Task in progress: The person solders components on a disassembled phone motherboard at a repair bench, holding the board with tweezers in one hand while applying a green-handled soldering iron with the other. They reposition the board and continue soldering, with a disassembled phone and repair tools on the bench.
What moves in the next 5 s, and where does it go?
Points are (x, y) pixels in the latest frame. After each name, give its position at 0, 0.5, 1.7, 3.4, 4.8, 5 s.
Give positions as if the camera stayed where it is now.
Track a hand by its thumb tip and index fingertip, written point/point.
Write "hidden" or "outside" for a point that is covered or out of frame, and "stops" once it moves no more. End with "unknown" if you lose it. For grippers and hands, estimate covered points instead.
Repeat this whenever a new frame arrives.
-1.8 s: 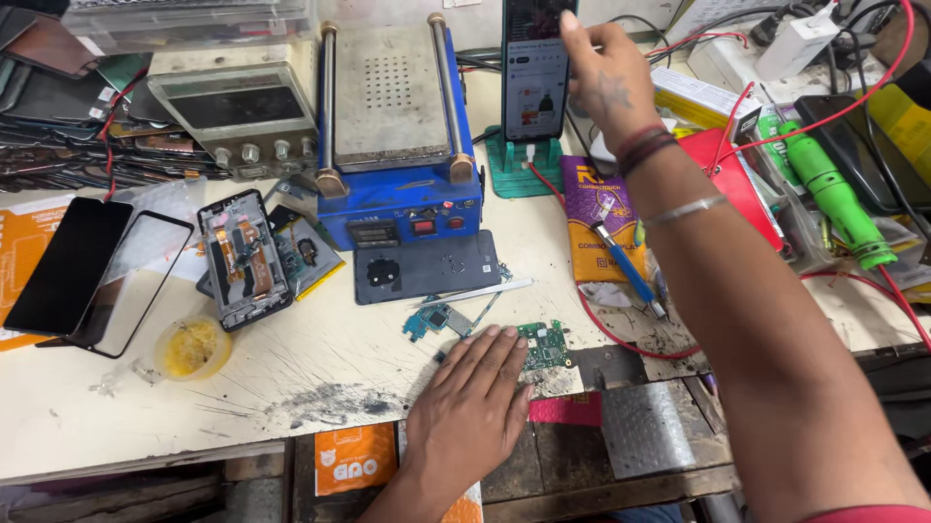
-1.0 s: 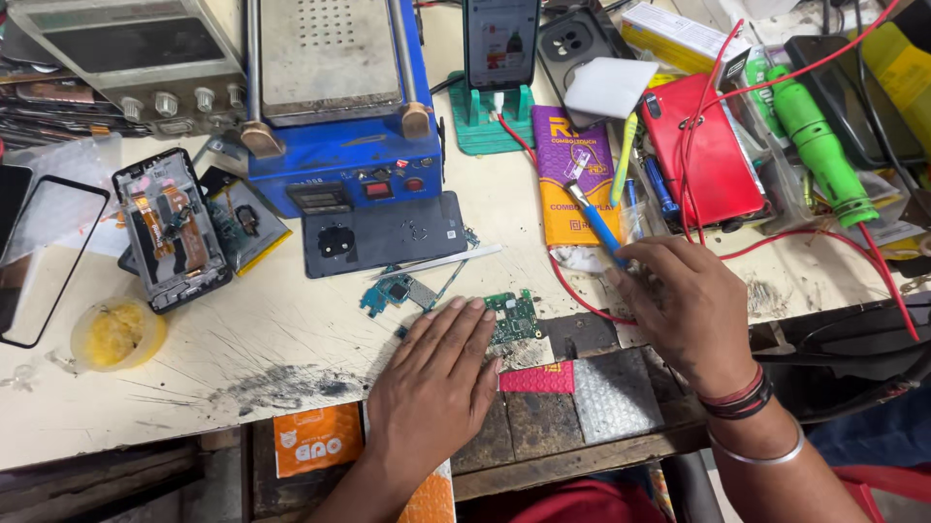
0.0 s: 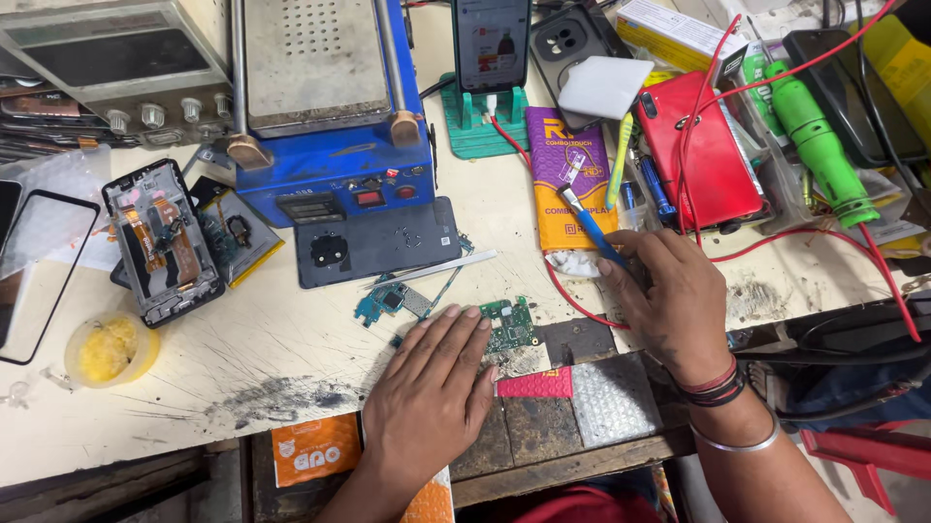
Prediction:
left hand: (492, 367)/(484, 323) (491, 365)/(488, 324) (490, 361)/(490, 330) (490, 357)/(477, 308) (508, 377)/(508, 284) (511, 380)/(504, 285)
right hand: (603, 264)/(617, 240) (606, 261)/(620, 242) (499, 269)/(498, 253) outside (657, 335)/(643, 328) (647, 335)/(636, 334)

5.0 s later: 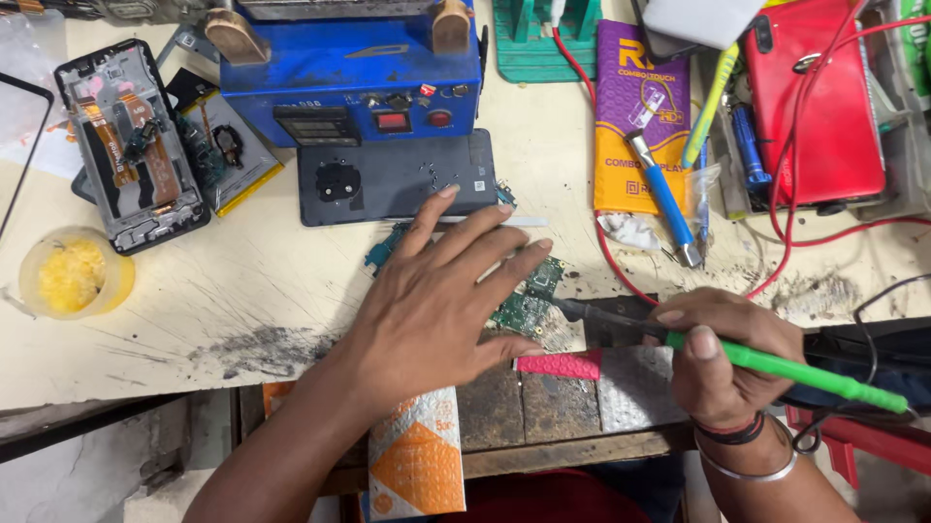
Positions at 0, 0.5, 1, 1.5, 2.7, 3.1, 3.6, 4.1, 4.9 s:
green-handled soldering iron: (745, 356) (744, 375) (739, 383) stops
left hand: (533, 354)/(540, 247) (532, 348)/(535, 260) (516, 339)/(532, 260) stops
right hand: (706, 331)/(687, 323) (716, 356)/(694, 343) (713, 359)/(690, 345) stops

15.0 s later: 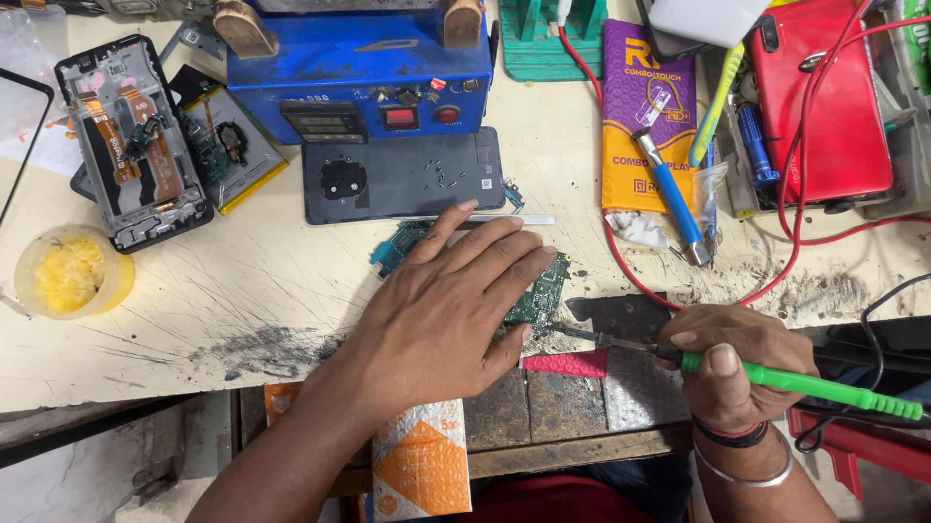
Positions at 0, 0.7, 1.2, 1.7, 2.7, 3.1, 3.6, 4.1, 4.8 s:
green-handled soldering iron: (752, 373) (750, 375) (752, 375) (753, 372) (723, 350) (723, 346) (758, 339) (746, 344) (735, 344)
metal tweezers: (479, 218) (479, 218) (479, 218) (479, 218) (479, 218) (479, 218) (479, 218) (479, 218) (486, 239)
left hand: (524, 331)/(541, 249) (525, 332)/(542, 248) (525, 332)/(542, 247) (524, 331)/(542, 248) (520, 326)/(544, 241) (525, 322)/(542, 237) (533, 310)/(545, 228) (457, 238)/(473, 198) (463, 240)/(470, 223)
right hand: (726, 347)/(700, 341) (727, 349)/(699, 342) (727, 348)/(701, 342) (727, 346)/(698, 340) (699, 324)/(679, 325) (705, 321)/(680, 318) (759, 323)/(729, 309) (747, 331)/(729, 303) (734, 330)/(714, 308)

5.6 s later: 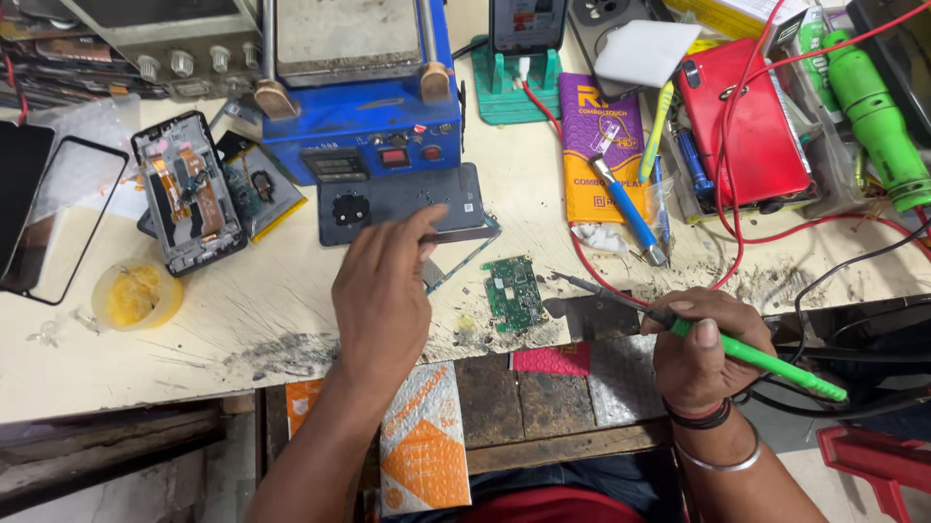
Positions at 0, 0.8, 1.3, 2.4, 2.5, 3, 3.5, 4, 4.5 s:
metal tweezers: (441, 234) (478, 300) stops
left hand: (422, 250)/(435, 219) (491, 302)/(490, 285) stops
right hand: (707, 324)/(689, 309) (681, 329)/(663, 325) stops

